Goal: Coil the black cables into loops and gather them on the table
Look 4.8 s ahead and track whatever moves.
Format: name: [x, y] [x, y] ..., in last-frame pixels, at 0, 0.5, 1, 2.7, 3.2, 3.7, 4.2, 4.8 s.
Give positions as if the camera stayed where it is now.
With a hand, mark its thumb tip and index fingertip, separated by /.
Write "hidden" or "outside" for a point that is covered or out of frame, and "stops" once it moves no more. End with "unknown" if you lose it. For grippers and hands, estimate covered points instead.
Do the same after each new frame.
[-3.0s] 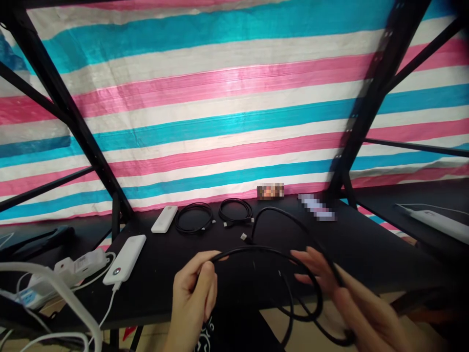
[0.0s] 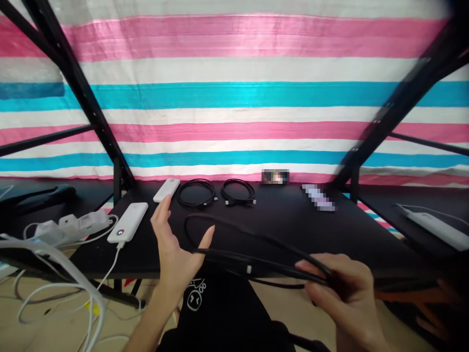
black cable: [264, 259] [269, 258] [270, 252] [272, 253] [278, 268] [273, 276] [240, 262] [245, 273]
left hand: [210, 225]/[175, 194] [236, 224]/[229, 256] [225, 246]/[191, 219] unknown
right hand: [292, 277]/[291, 271] [280, 256]/[274, 241] [326, 259]/[316, 252] [302, 251]/[298, 246] [280, 268]/[281, 255] [268, 276]/[280, 273] [281, 241]/[278, 232] [270, 257]/[271, 254]

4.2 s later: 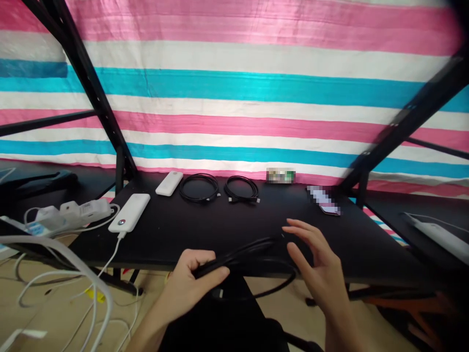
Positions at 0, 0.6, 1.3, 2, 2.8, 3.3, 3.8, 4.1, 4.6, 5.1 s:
black cable: [245, 262] [251, 274] [246, 252] [255, 226] [250, 232] [245, 224] stops
left hand: [230, 267]/[211, 287] [221, 271]/[203, 294] [196, 233]/[192, 271] [227, 220]/[227, 249] [236, 204]/[236, 216] [232, 198]/[234, 207] [228, 198]/[230, 202] [231, 198]/[234, 207] [232, 197]/[232, 204] [229, 194]/[237, 205]
right hand: [290, 243]/[286, 233] [278, 260]/[279, 257] [283, 237]/[269, 242] [275, 227]/[277, 248] [265, 220]/[260, 228] [260, 212]/[258, 225] [258, 209]/[256, 218] [251, 204]/[249, 207] [247, 190]/[246, 207] [247, 192]/[240, 197]

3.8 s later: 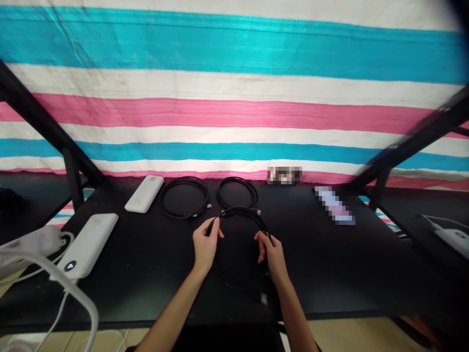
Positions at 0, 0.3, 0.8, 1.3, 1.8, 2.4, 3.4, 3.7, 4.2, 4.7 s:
black cable: [241, 248] [239, 251] [241, 254] [242, 255] [226, 232] [236, 209] [240, 197] stops
left hand: [220, 219]/[223, 221] [223, 220]/[227, 228] [224, 218]/[225, 222] [221, 215]/[231, 226] [193, 209]/[202, 218] [234, 225]/[226, 217] [236, 204]/[230, 200] [233, 205]/[233, 204] [226, 202]/[224, 199] [202, 210]/[198, 206]
right hand: [259, 231]/[256, 241] [250, 225]/[247, 225] [245, 206]/[243, 226] [245, 209]/[235, 213] [240, 214]/[244, 225] [250, 199]/[242, 203] [250, 202]/[248, 201] [249, 203]/[248, 204] [250, 203]/[249, 208] [265, 201]/[265, 195]

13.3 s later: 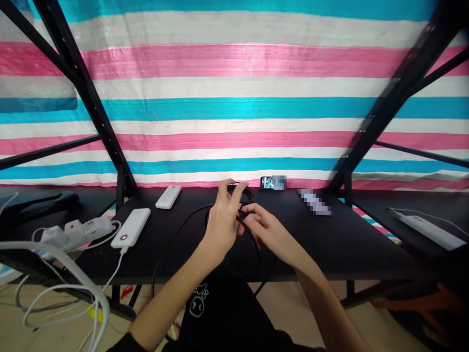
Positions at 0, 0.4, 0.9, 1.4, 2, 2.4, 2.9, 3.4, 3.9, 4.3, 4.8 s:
black cable: [220, 244] [238, 233] [260, 244] [266, 253] [245, 224] [229, 217] [245, 215] [245, 218] [243, 220] [253, 229] [270, 243]
left hand: [231, 208]/[249, 185] [219, 212]/[224, 206] [232, 229]/[237, 231] [214, 241]/[211, 232] [246, 214]/[263, 208] [257, 228]/[257, 208] [190, 177]/[183, 167] [237, 147]/[246, 160] [242, 183]/[250, 180] [260, 250]/[264, 220] [252, 284]/[248, 280]
right hand: [241, 215]/[238, 213] [253, 229]/[248, 225] [275, 246]/[278, 244] [297, 233]/[290, 222] [262, 232]/[261, 207] [269, 201]/[254, 189] [317, 144]/[310, 143] [231, 200]/[226, 197] [237, 203]/[235, 188] [257, 218]/[253, 222] [294, 211]/[295, 210]

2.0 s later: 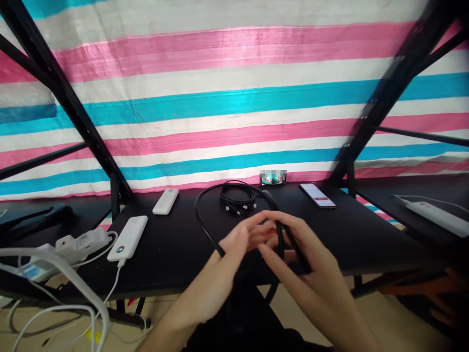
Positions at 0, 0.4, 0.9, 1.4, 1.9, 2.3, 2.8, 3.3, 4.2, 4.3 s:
black cable: [245, 235] [227, 226] [245, 223] [245, 227] [244, 227] [256, 236] [275, 248] [262, 250] [249, 268] [249, 267]
left hand: [246, 225]/[265, 213] [259, 241]/[258, 213] [180, 185]/[174, 173] [231, 147]/[242, 160] [240, 186]/[248, 181] [265, 259]/[267, 224] [259, 294]/[254, 289] [252, 242]/[231, 252] [224, 235]/[225, 237] [220, 229]/[217, 233]
right hand: [265, 243]/[263, 214] [271, 206]/[253, 192] [323, 137]/[315, 137] [227, 210]/[222, 205] [235, 210]/[232, 192] [259, 224]/[255, 227] [299, 212]/[300, 210] [286, 217]/[275, 216] [252, 249]/[248, 240] [250, 254]/[246, 234]

